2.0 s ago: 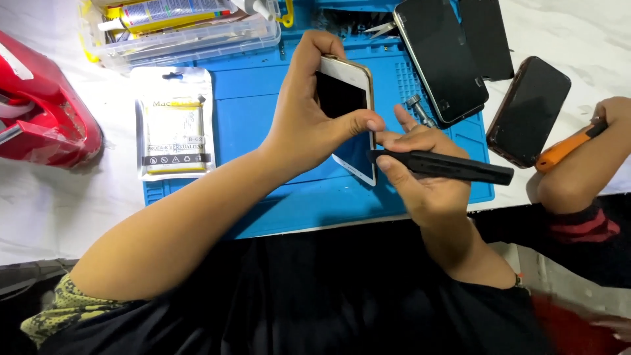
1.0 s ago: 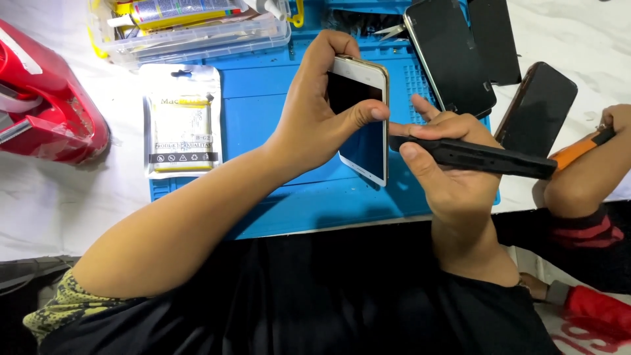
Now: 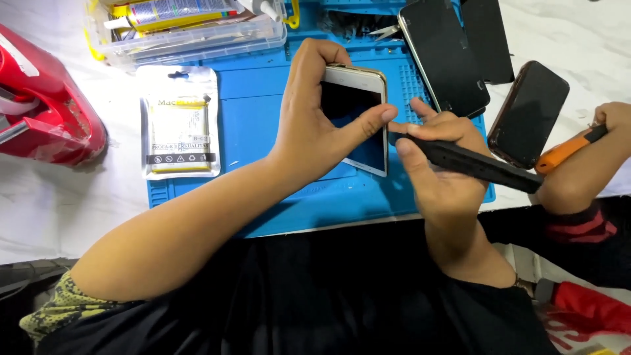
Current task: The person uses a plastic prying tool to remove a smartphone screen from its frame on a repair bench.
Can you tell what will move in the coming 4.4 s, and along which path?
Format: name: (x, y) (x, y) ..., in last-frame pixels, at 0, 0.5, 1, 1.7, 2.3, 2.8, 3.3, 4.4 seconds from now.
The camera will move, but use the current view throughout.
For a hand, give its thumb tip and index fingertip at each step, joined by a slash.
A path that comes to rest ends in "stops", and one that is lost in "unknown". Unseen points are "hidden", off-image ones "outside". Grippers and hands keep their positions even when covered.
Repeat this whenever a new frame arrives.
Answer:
white and gold smartphone: (357, 118) (357, 120) (354, 119) (349, 118) (368, 136) (371, 139) (367, 134) (366, 127)
black prying tool: (465, 162) (464, 146) (451, 189) (416, 199) (491, 201) (493, 201) (479, 206) (475, 193)
left hand: (392, 108)/(347, 64) (392, 130)/(349, 61) (374, 118)/(349, 62) (361, 108)/(345, 62) (391, 163)/(373, 95) (393, 161)/(379, 106) (387, 147)/(376, 108) (388, 127)/(372, 96)
right hand: (397, 143)/(417, 131) (399, 147)/(416, 132) (388, 156)/(410, 152) (373, 163)/(383, 167) (417, 178)/(442, 166) (419, 176)/(444, 167) (411, 168)/(436, 166) (412, 162)/(433, 157)

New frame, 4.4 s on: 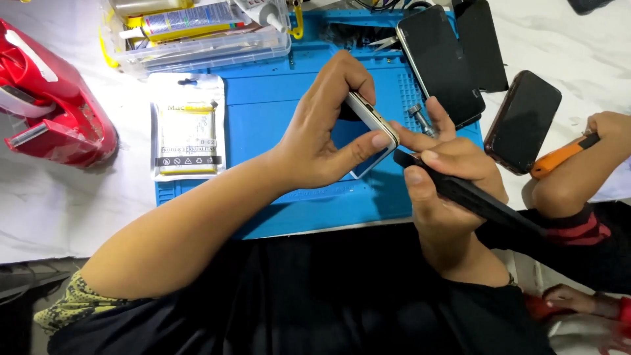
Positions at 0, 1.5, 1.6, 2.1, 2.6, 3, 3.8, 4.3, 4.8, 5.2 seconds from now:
white and gold smartphone: (365, 132) (370, 136) (370, 134) (372, 133) (367, 132) (364, 139) (367, 149) (366, 144) (403, 158) (406, 125)
black prying tool: (469, 195) (465, 202) (457, 215) (471, 196) (469, 183) (459, 188) (465, 199) (483, 212) (474, 201) (464, 209)
left hand: (386, 131)/(371, 102) (396, 143)/(377, 110) (394, 140)/(373, 108) (397, 139)/(377, 102) (393, 139)/(377, 92) (383, 144)/(370, 94) (386, 144)/(374, 101) (398, 176)/(377, 87) (408, 192)/(402, 117) (378, 114)/(307, 29)
right hand: (409, 166)/(429, 160) (404, 169)/(430, 168) (398, 164)/(421, 170) (411, 159)/(436, 150) (417, 160)/(441, 154) (404, 174)/(429, 158) (401, 174)/(425, 165) (423, 187)/(442, 180) (440, 173)/(433, 143) (429, 161)/(447, 148)

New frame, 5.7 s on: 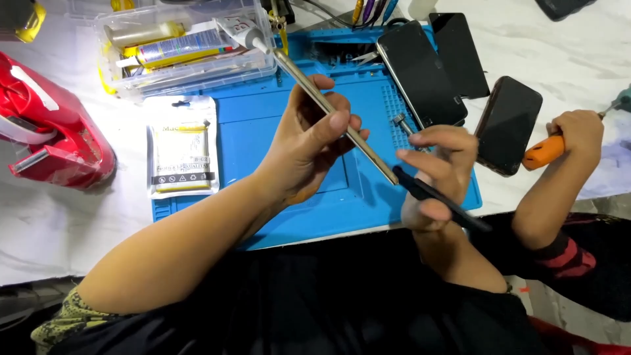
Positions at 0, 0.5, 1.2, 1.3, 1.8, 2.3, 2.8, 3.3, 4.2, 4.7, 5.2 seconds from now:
white and gold smartphone: (335, 116) (327, 114) (318, 118) (318, 120) (314, 117) (311, 113) (314, 115) (312, 121) (327, 131) (335, 137) (336, 131)
black prying tool: (441, 199) (450, 193) (426, 214) (427, 215) (419, 213) (410, 231) (407, 231) (422, 196) (414, 224) (428, 206) (417, 232)
left hand: (338, 120)/(333, 82) (340, 118)/(327, 97) (338, 136)/(318, 98) (341, 141)/(318, 99) (340, 135)/(319, 97) (336, 131)/(315, 96) (337, 130)/(320, 102) (334, 130)/(314, 106) (358, 159)/(327, 101) (365, 166)/(329, 102) (368, 173)/(322, 98)
right hand: (447, 211)/(397, 157) (408, 178)/(441, 161) (381, 207)/(401, 184) (381, 209)/(397, 188) (376, 203)/(392, 184) (370, 200)/(385, 196) (370, 202)/(386, 198) (381, 185)/(401, 171) (376, 197)/(392, 191) (387, 194)/(405, 178) (375, 198)/(390, 193)

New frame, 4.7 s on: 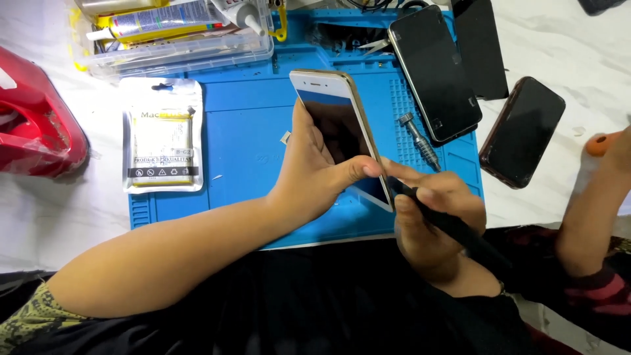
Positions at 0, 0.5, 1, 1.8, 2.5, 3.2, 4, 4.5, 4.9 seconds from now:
white and gold smartphone: (345, 136) (347, 131) (313, 174) (311, 184) (337, 147) (364, 155) (373, 139) stops
black prying tool: (450, 224) (434, 249) hidden hidden (471, 258) (491, 257) (473, 219) (454, 228) (463, 218)
left hand: (378, 173)/(339, 94) (382, 182)/(332, 90) (358, 227)/(302, 134) (363, 221)/(300, 142) (380, 200)/(334, 120) (383, 212)/(356, 120) (386, 191)/(358, 104) (387, 194)/(362, 107) (384, 197)/(360, 105)
right hand: (402, 206)/(425, 191) (386, 206)/(406, 205) (359, 226)/(360, 236) (361, 240)/(361, 216) (418, 231)/(456, 221) (421, 225)/(460, 211) (430, 188)/(471, 184) (423, 192)/(460, 197) (428, 194)/(469, 189)

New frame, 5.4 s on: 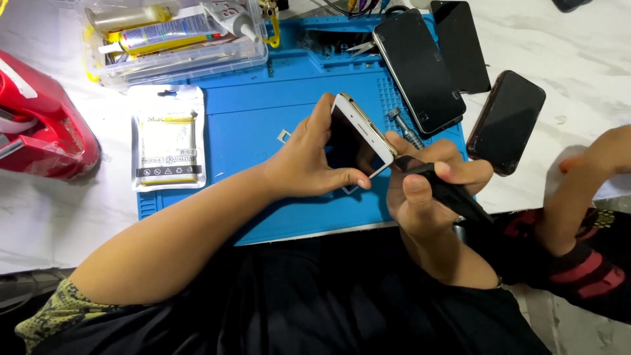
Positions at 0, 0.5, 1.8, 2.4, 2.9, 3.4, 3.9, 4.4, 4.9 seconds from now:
white and gold smartphone: (359, 141) (362, 137) (358, 141) (358, 143) (359, 141) (359, 142) (357, 143) (361, 133) (347, 133)
black prying tool: (444, 189) (407, 221) (451, 210) (451, 205) (447, 210) (432, 210) (431, 208) (419, 209) (460, 189)
left hand: (367, 192)/(347, 105) (375, 187)/(349, 104) (368, 189)/(343, 93) (368, 193)/(347, 102) (369, 192)/(346, 96) (369, 189)/(342, 97) (365, 190)/(345, 99) (382, 173)/(346, 103) (370, 157)/(346, 97)
right hand: (415, 181)/(443, 171) (387, 177)/(403, 192) (406, 183)/(442, 174) (412, 182)/(453, 176) (407, 184)/(446, 182) (403, 180)/(437, 184) (404, 178)/(435, 185) (396, 152)/(409, 157) (416, 151)/(445, 151)

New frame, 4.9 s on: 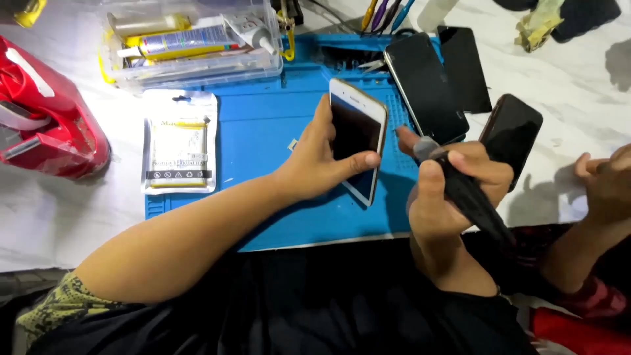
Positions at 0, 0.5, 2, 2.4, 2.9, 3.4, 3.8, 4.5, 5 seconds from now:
white and gold smartphone: (357, 138) (355, 143) (358, 150) (357, 154) (359, 153) (358, 152) (358, 150) stops
black prying tool: (465, 193) (458, 199) (466, 182) (453, 203) (443, 218) (449, 199) (458, 182) (458, 172) (434, 201)
left hand: (379, 162)/(357, 105) (360, 153)/(358, 100) (375, 151)/(360, 114) (377, 167)/(359, 125) (380, 166)/(361, 132) (379, 161)/(357, 128) (379, 159)/(356, 125) (379, 156)/(357, 125) (380, 153)/(358, 118)
right hand: (425, 157)/(451, 157) (419, 160)/(447, 159) (424, 162)/(462, 160) (409, 183)/(452, 172) (397, 186)/(441, 182) (398, 164)/(433, 190) (412, 165)/(445, 153) (415, 166)/(447, 151) (400, 179)/(431, 173)

